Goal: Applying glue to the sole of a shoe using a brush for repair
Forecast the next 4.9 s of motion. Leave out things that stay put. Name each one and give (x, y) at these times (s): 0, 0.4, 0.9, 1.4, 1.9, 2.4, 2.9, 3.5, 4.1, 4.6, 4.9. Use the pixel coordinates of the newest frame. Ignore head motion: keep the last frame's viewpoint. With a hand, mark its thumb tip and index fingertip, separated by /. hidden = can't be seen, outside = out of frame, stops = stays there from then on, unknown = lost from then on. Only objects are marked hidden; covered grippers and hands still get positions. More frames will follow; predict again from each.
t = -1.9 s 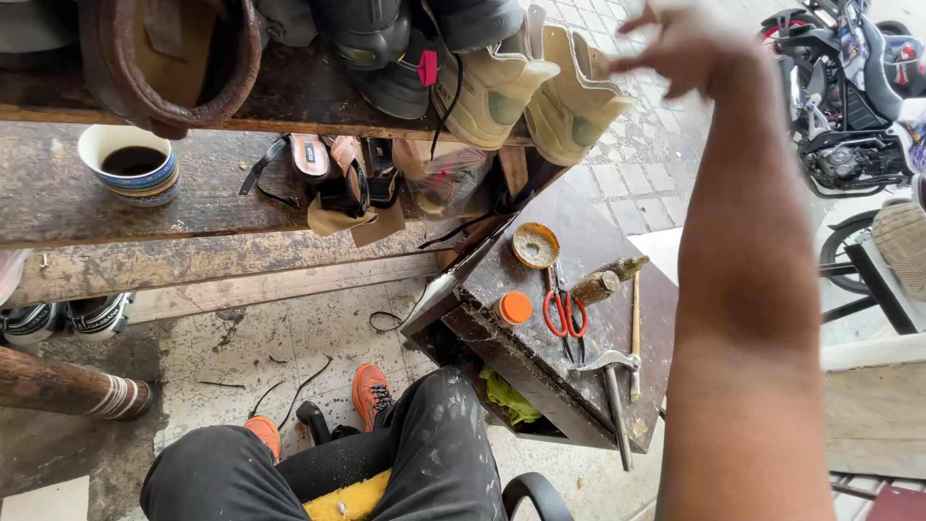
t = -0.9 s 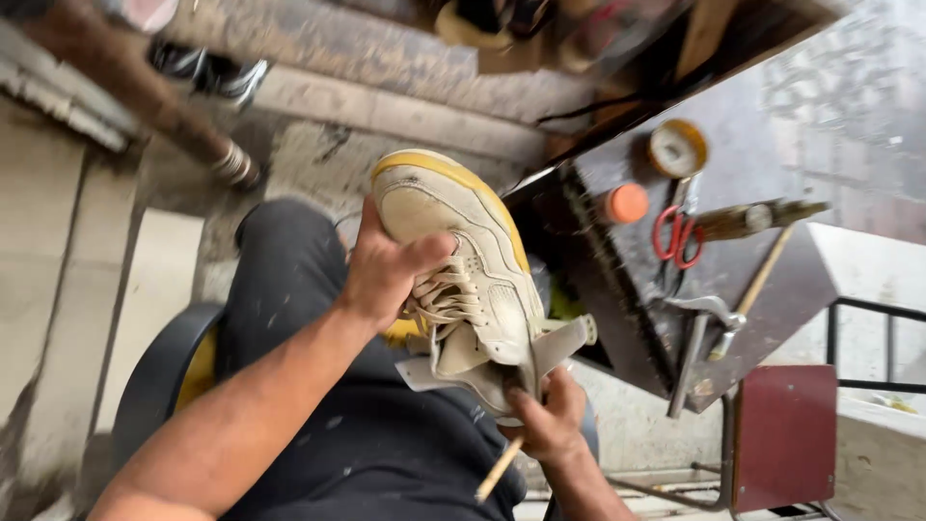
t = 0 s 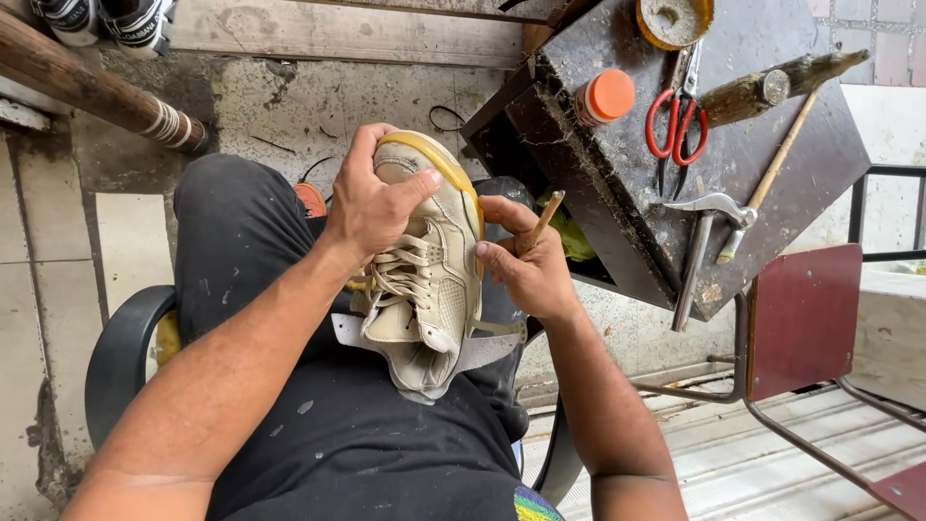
cream sneaker with yellow sole: (424, 260) (436, 259) (444, 257) (451, 272) (468, 280) (472, 266) (359, 312) (446, 290) stops
thin wooden-handled brush: (543, 224) (551, 186) (539, 180) (567, 216) (579, 208) (729, 247) (732, 214) (604, 115) (744, 223) (654, 137) (667, 122)
small white glue jar with red label: (598, 101) (598, 101) (598, 101) (598, 101) (598, 101) (598, 101) (598, 101) (575, 172) (552, 247) (496, 216) (472, 212)
orange jar lid: (611, 94) (611, 94) (611, 94) (611, 94) (611, 94) (611, 94) (611, 94) (618, 129) (600, 249) (533, 213) (504, 210)
red-handled scissors: (679, 113) (679, 113) (679, 113) (679, 113) (679, 113) (679, 113) (679, 113) (679, 113) (679, 113) (692, 95) (699, 81)
metal claw hammer: (699, 249) (699, 249) (699, 249) (699, 249) (699, 249) (699, 249) (733, 202) (758, 221) stops
left hand: (441, 175)/(402, 140) (445, 168)/(415, 139) (448, 171)/(416, 147) (449, 148)/(456, 147) (487, 177)/(469, 159) (462, 196)/(456, 171) (417, 289)/(423, 249) (429, 264)/(442, 181) (601, 292)/(610, 235) (533, 259)/(539, 198) (508, 254)/(510, 194)
right hand: (476, 246)/(481, 201) (491, 215)/(493, 187) (492, 211)/(496, 189) (506, 227)/(510, 190) (521, 236)/(518, 199) (690, 256)/(721, 253) (708, 214)/(726, 208) (583, 130)/(626, 125) (688, 224)/(745, 210) (666, 135)/(698, 123) (682, 122)/(709, 113)

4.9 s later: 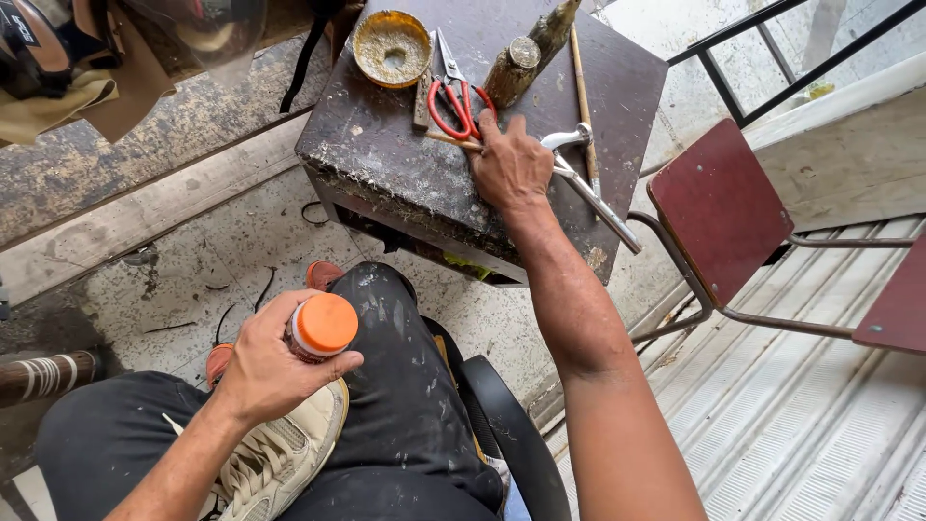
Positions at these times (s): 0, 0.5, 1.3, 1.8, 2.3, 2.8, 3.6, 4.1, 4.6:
cream sneaker with yellow sole: (278, 452) (278, 452) (278, 452) (278, 452) (278, 452) outside (254, 353) (265, 352) (256, 439)
thin wooden-handled brush: (456, 142) (469, 189) (439, 372) (515, 230) (524, 316) (489, 363) (439, 344) (412, 334) (408, 396)
small white glue jar with red label: (311, 333) (343, 292) (419, 323) (444, 238) (455, 190) stops
orange jar lid: (327, 323) (355, 287) (429, 325) (531, 229) stops
left hand: (353, 361)/(326, 304) (374, 314)/(347, 254) (418, 363)/(440, 339) (458, 270)/(445, 218) (431, 248)/(392, 174) (338, 462)/(291, 391) (383, 361)/(383, 353) (370, 374)/(364, 340) (223, 398)/(179, 354)
right hand: (466, 136)/(486, 114) (450, 199)/(464, 166) (427, 346)/(414, 305) (526, 254)/(527, 210) (510, 324)/(517, 308) (455, 351)/(463, 338) (529, 325)/(512, 311) (401, 358)/(403, 348) (403, 401)/(397, 373)

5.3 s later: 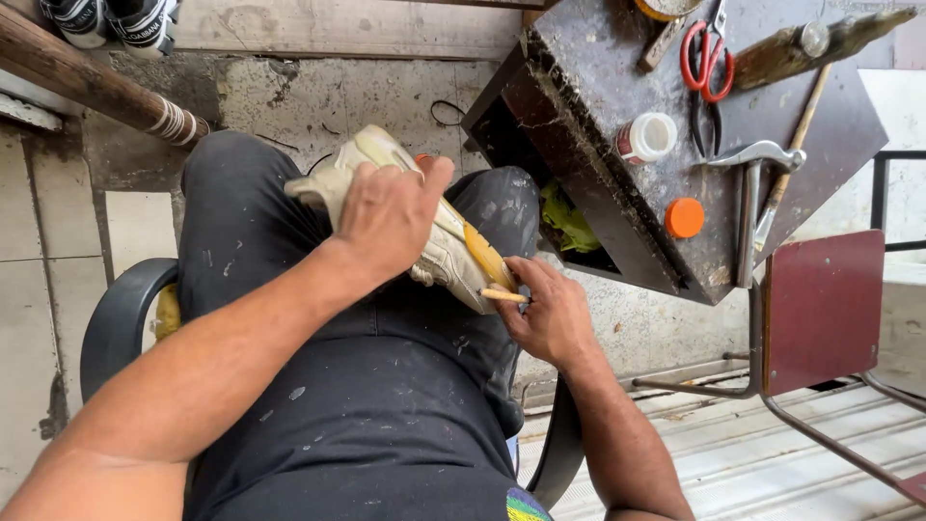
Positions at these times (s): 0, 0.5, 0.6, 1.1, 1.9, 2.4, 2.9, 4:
cream sneaker with yellow sole: (412, 217) (429, 199) (429, 193) (476, 183) (505, 170) (507, 172) (505, 174) (494, 166)
thin wooden-handled brush: (505, 295) (518, 284) (519, 278) (538, 284) (757, 169) (751, 161) (730, 189) (571, 278)
left hand: (426, 196)/(440, 158) (192, 169)/(193, 168) (342, 214)/(322, 198) (482, 203)/(447, 165) (496, 202)/(452, 156) (501, 202)/(452, 157) (504, 200)/(454, 153) (502, 202)/(453, 145)
right hand: (501, 296)/(504, 269) (511, 280)/(519, 267) (510, 274)/(518, 260) (528, 272)/(534, 269) (709, 155)/(715, 145) (700, 153)/(708, 138) (713, 172)/(718, 180) (536, 220)/(528, 229)

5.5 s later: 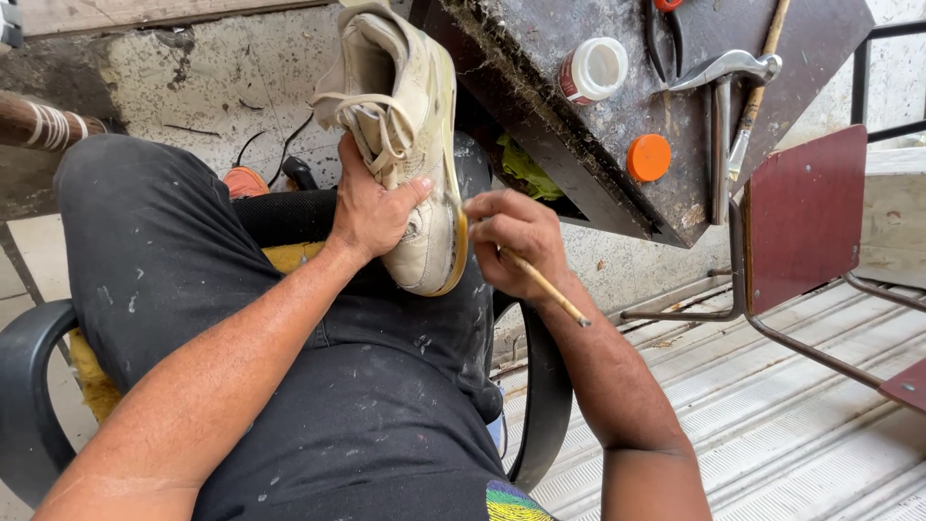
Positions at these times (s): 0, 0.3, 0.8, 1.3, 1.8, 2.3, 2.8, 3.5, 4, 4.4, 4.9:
cream sneaker with yellow sole: (405, 152) (417, 150) (410, 148) (410, 151) (409, 155) (413, 153) (410, 153) (413, 157) (439, 153) (430, 148) (426, 148)
thin wooden-handled brush: (535, 275) (530, 273) (616, 234) (688, 87) (716, 98) (600, 220) (558, 228) (562, 228) (507, 311) (495, 304) (500, 296)
left hand: (422, 183)/(365, 134) (437, 180)/(373, 120) (439, 187)/(367, 120) (427, 202)/(368, 125) (432, 201)/(364, 127) (428, 199)/(366, 127) (426, 204)/(367, 133) (424, 207)/(365, 133) (448, 207)/(378, 125) (440, 203)/(374, 125) (435, 200)/(375, 124)
right hand: (472, 220)/(471, 238) (475, 209)/(476, 228) (521, 214)/(521, 226) (634, 77)/(631, 66) (665, 82)/(685, 78) (522, 211)/(529, 208) (466, 207)/(473, 214) (470, 228)/(480, 237) (467, 239)/(464, 245) (454, 232)/(457, 236) (459, 219)/(455, 226)

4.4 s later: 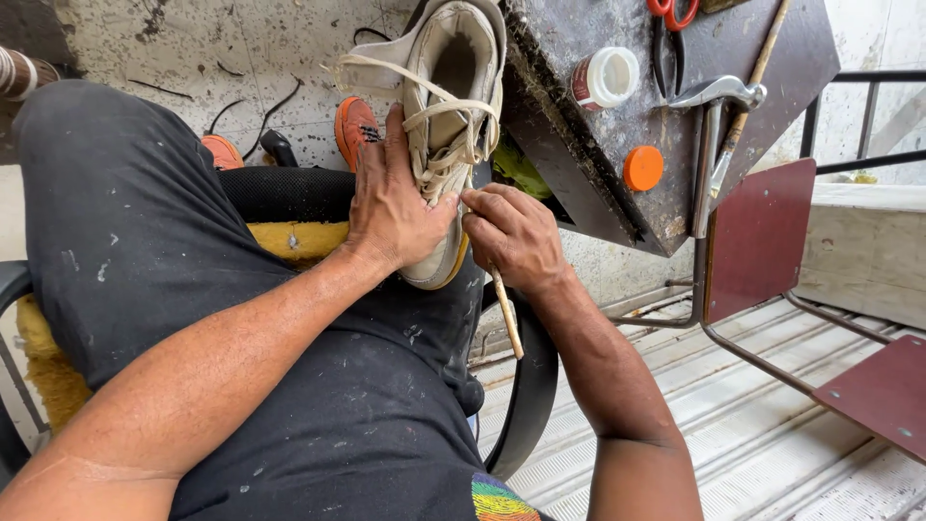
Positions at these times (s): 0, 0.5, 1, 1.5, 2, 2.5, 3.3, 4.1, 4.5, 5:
cream sneaker with yellow sole: (446, 137) (442, 136) (446, 143) (432, 151) (428, 150) (435, 151) (455, 108) (477, 112) (473, 109) (465, 119)
thin wooden-handled brush: (502, 297) (507, 290) (546, 281) (573, 246) (564, 247) (747, 123) (724, 110) (552, 204) (555, 221) (563, 214)
left hand: (449, 193)/(392, 107) (445, 189)/(392, 106) (447, 196)/(392, 108) (443, 195)/(396, 107) (437, 198)/(392, 116) (451, 213)/(386, 109) (470, 173)/(410, 75) (473, 174)/(419, 81) (479, 173)/(421, 79) (466, 174)/(406, 80)
right hand: (469, 222)/(467, 227) (474, 211)/(468, 217) (482, 239)/(482, 250) (485, 226)/(492, 239) (475, 249)/(486, 255) (669, 95)/(675, 91) (679, 90)/(688, 96) (488, 206)/(487, 200) (492, 205)/(487, 215) (491, 195)/(491, 201)

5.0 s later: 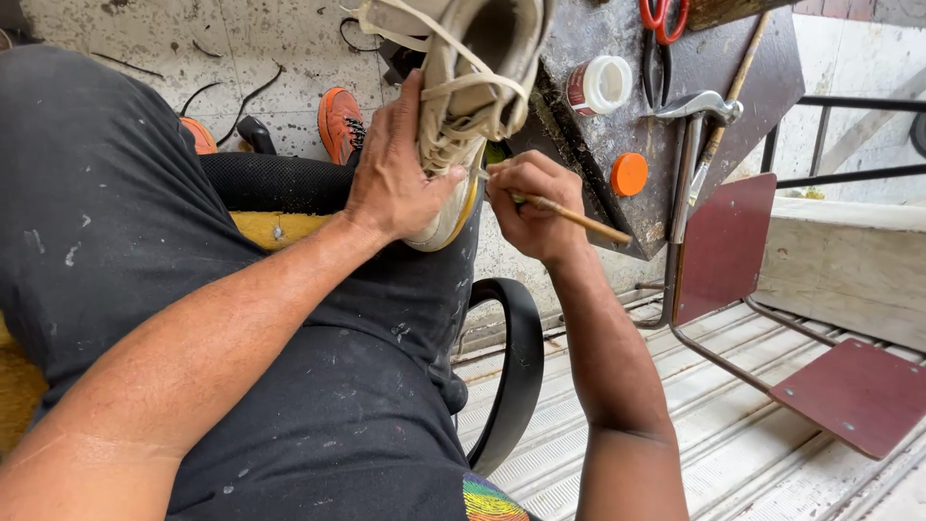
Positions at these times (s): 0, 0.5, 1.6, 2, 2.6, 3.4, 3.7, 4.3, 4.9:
cream sneaker with yellow sole: (466, 113) (451, 114) (448, 120) (449, 105) (446, 112) (439, 128) stops
thin wooden-handled brush: (561, 211) (597, 218) (567, 221) (731, 134) (720, 124) (570, 220) (566, 213) (567, 231) (566, 225)
left hand: (464, 169)/(409, 70) (454, 167)/(421, 73) (448, 171)/(408, 78) (453, 173)/(415, 76) (463, 195)/(412, 85) (437, 185)/(396, 89) (435, 187)/(390, 91) (433, 188)/(395, 95) (438, 185)/(399, 89)
right hand: (491, 190)/(491, 196) (499, 189)/(510, 198) (475, 217)/(489, 225) (657, 105)/(665, 101) (663, 96)/(679, 95) (478, 227)/(489, 224) (477, 206)/(490, 207) (471, 226)/(483, 237) (488, 191)/(493, 204)

